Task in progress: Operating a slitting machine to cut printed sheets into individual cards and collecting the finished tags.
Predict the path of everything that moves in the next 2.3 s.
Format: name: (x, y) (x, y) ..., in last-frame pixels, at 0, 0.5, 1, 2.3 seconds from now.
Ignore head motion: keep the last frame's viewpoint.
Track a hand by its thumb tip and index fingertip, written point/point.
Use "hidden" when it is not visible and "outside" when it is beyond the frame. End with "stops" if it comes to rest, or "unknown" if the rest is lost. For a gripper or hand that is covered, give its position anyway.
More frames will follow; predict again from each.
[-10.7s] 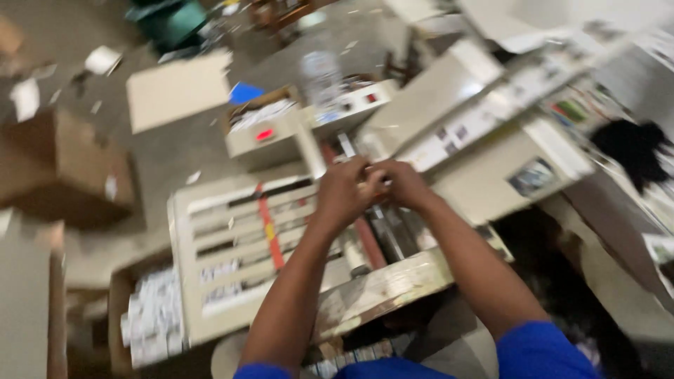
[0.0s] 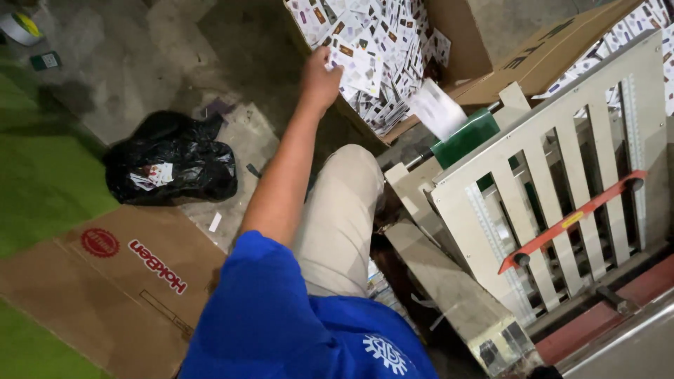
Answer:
bunch of printed cards: (355, 66) (324, 69) (390, 133) outside
left hand: (338, 72)/(333, 55) (295, 69)/(301, 68) (341, 131)/(352, 100) outside/(538, 378)

